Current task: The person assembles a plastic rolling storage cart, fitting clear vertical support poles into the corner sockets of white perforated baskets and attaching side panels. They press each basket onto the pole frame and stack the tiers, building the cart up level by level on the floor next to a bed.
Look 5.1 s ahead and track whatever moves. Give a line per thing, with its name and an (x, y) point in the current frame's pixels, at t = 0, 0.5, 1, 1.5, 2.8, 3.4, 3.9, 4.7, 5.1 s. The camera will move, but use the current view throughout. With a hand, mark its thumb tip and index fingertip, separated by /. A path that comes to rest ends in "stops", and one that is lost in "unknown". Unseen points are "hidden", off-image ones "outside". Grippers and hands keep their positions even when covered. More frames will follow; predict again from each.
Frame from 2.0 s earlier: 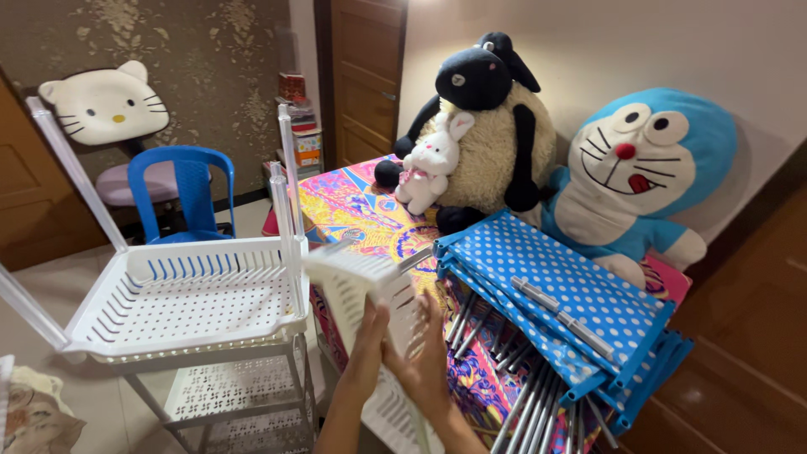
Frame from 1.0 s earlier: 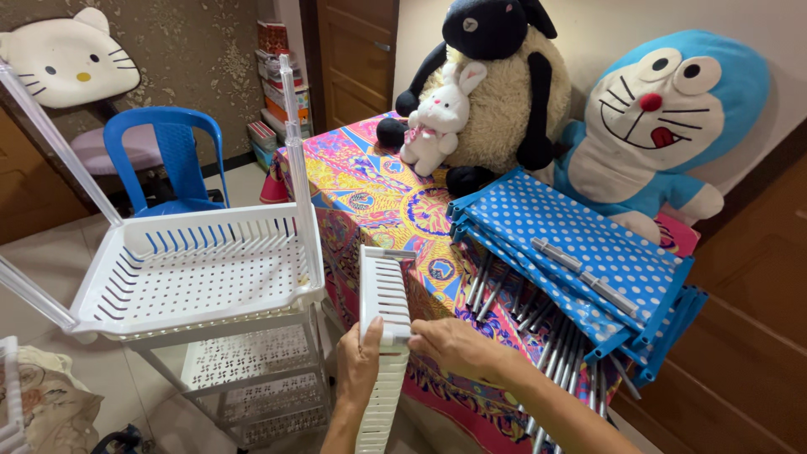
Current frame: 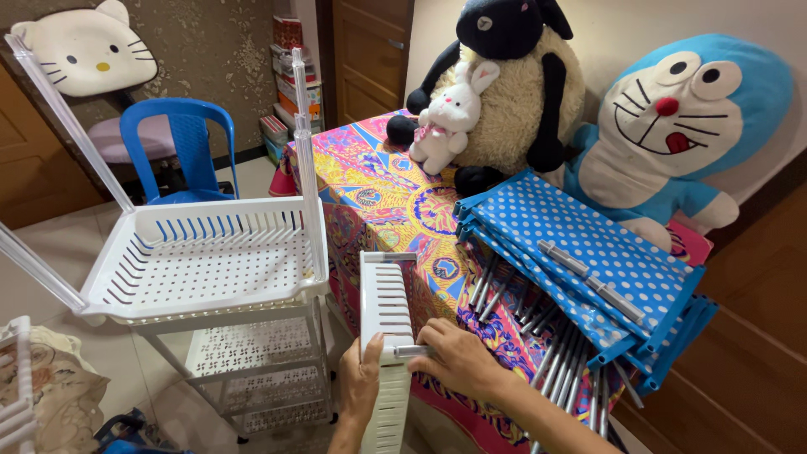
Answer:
white perforated plastic basket: (386, 343) (388, 343) (380, 337) (382, 336) (380, 334) (374, 326) (383, 336) (378, 370) (379, 391)
short gray plastic connector post: (414, 351) (415, 348) (413, 347) (410, 357) (410, 351) (452, 283) (444, 262) (461, 268) (461, 268)
short gray plastic connector post: (398, 257) (392, 255) (384, 252) (391, 254) (387, 251) (383, 244) (398, 256) (408, 310) (404, 335)
left hand: (376, 335)/(385, 339) (378, 336)/(386, 338) (378, 336)/(382, 338) (378, 341)/(380, 342) (374, 335)/(381, 337) (365, 329)/(375, 327) (378, 348)/(390, 344) (372, 316)/(373, 324) (381, 324)/(369, 345)
right hand: (412, 363)/(426, 346) (422, 357)/(422, 345) (419, 357)/(421, 346) (415, 356)/(425, 364) (418, 349)/(421, 354) (458, 290)/(459, 282) (434, 258)/(433, 245) (407, 309)/(414, 305) (398, 343)/(412, 343)

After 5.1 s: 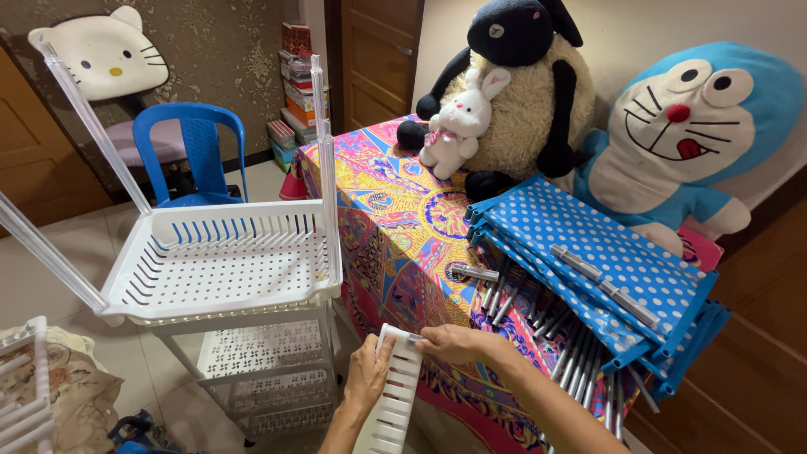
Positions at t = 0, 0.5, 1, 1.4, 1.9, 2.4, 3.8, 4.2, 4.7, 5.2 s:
short gray plastic connector post: (417, 338) (414, 346) (414, 354) (414, 360) (415, 359) (413, 360) (410, 353) stops
left hand: (396, 327)/(383, 348) (388, 333)/(382, 346) (389, 341)/(377, 356) (390, 344)/(377, 360) (381, 345)/(377, 364) (387, 342)/(371, 357) (383, 340)/(380, 359) (380, 341)/(373, 361) (384, 346)/(376, 362) (383, 339)/(370, 359)
right hand: (411, 346)/(425, 346) (411, 351)/(422, 345) (412, 353)/(427, 363) (414, 361)/(421, 378) (423, 338)/(428, 380) (419, 354)/(420, 376) (413, 352)/(423, 372) (412, 363)/(422, 355) stops

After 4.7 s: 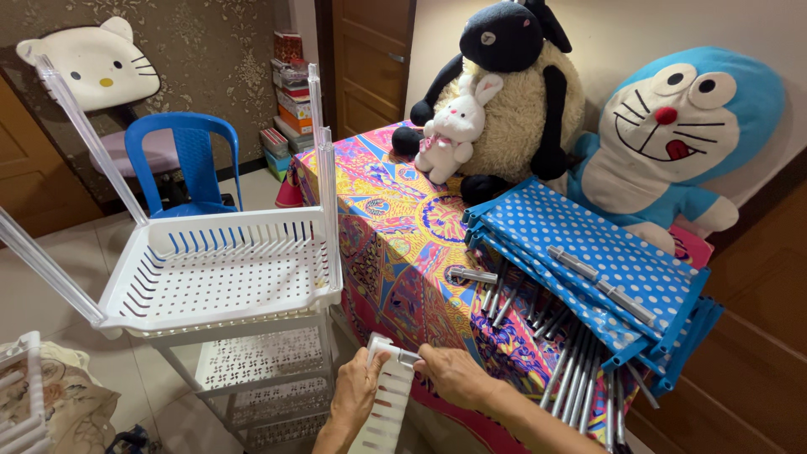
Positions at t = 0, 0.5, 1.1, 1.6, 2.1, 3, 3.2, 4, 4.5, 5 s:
short gray plastic connector post: (410, 358) (409, 353) (407, 353) (411, 347) (407, 343) (413, 349) (412, 340) (411, 354) (411, 346) (403, 349)
left hand: (386, 351)/(379, 367) (386, 344)/(372, 364) (383, 343)/(372, 361) (384, 337)/(370, 355) (382, 335)/(372, 352) (392, 335)/(379, 352) (389, 331)/(378, 351) (381, 340)/(371, 357) stops
right hand: (415, 364)/(428, 364) (413, 366)/(427, 358) (417, 358)/(422, 362) (417, 337)/(420, 361) (412, 351)/(422, 345) (421, 354)/(432, 362) (421, 351)/(432, 346) (412, 365)/(423, 351) (424, 358)/(426, 350) (414, 349)/(427, 364)

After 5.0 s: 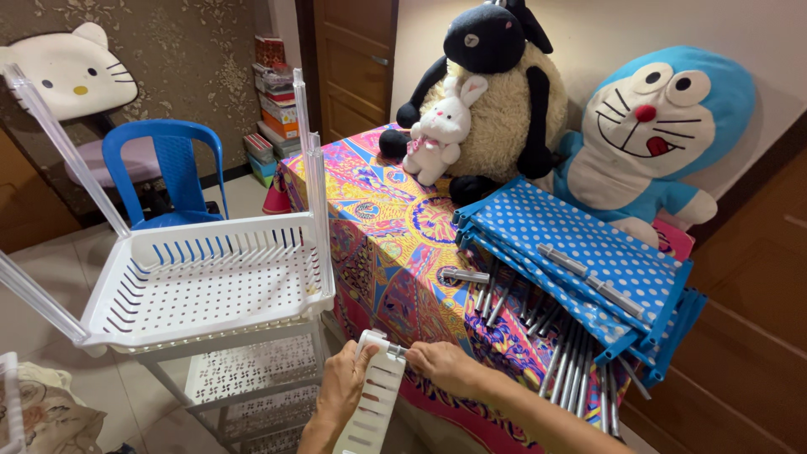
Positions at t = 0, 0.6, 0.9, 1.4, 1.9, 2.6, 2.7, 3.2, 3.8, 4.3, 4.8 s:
white perforated plastic basket: (375, 397) (376, 388) (378, 388) (383, 398) (390, 408) (430, 424) (430, 433) outside outside outside (247, 414)
short gray plastic connector post: (398, 352) (435, 297) (457, 282) (456, 284) (465, 280) stops
left hand: (378, 339)/(363, 357) (375, 325)/(362, 347) (373, 323)/(367, 350) (366, 341)/(378, 360) (375, 354)/(388, 367) (425, 363)/(416, 348) (427, 375)/(416, 355) (425, 435)/(414, 395) outside outside outside
right hand: (409, 352)/(423, 366) (450, 302)/(450, 295) (463, 295)/(469, 274) (458, 304)/(466, 276) (400, 376)/(409, 352) (405, 423)/(431, 347) (406, 443)/(435, 353) outside/(437, 403) outside/(509, 408) (545, 431)/(500, 411) (523, 346)/(463, 310)

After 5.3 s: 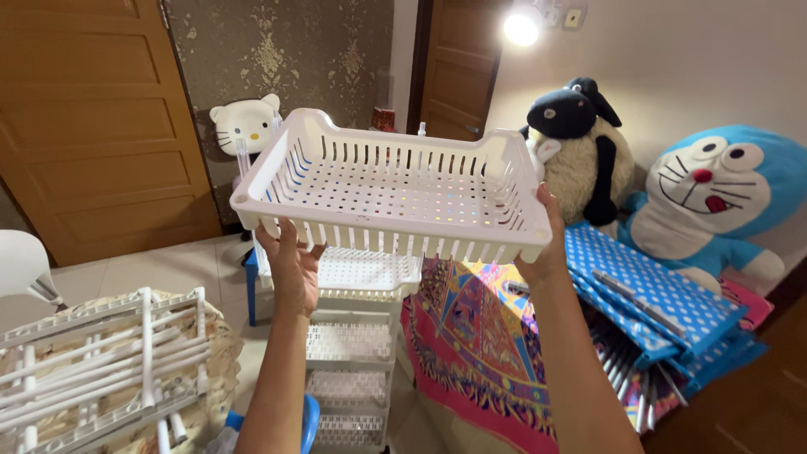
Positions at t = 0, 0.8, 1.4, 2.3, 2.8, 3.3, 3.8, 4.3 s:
white perforated plastic basket: (397, 192) (364, 157) (330, 323) (320, 253) (321, 222) (354, 190) (358, 143) (342, 110)
left hand: (282, 218)/(264, 205) (253, 195)/(239, 180) (214, 276)/(235, 272) (211, 327)/(193, 311) (293, 322)/(257, 298) (263, 258)/(259, 238) (254, 169)/(258, 167) (212, 121)/(238, 99)
right hand: (543, 190)/(511, 179) (510, 171)/(481, 160) (448, 276)/(406, 293) (372, 275)/(388, 257) (354, 263)/(389, 239) (477, 174)/(502, 150) (482, 146)/(485, 140) (458, 141)/(463, 137)

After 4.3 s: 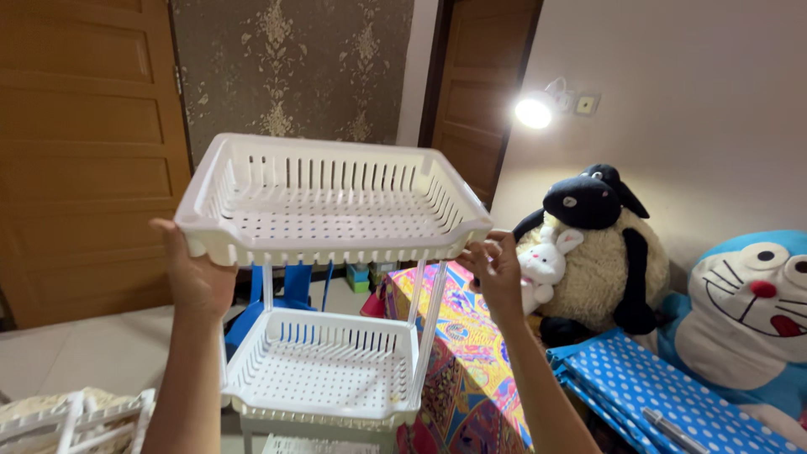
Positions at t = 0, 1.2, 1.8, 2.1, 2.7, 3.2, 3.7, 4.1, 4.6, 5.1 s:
white perforated plastic basket: (333, 208) (331, 217) (325, 220) (321, 218) stops
left hand: (156, 225)/(204, 191) (228, 207)/(220, 200) (347, 269)/(347, 236) (338, 265)/(341, 235) (339, 267)/(346, 237) (342, 268)/(349, 236) (343, 272)/(349, 240) (355, 279)/(352, 236) (371, 263)/(355, 253) (340, 279)/(345, 266)
right hand: (474, 245)/(480, 239) (449, 261)/(455, 258) (445, 265)/(452, 256) (434, 272)/(443, 261) (439, 275)/(445, 271) (438, 273)/(444, 270) (436, 279)/(443, 278) (452, 273)/(454, 270) (453, 245)/(449, 236) (458, 246)/(449, 231)

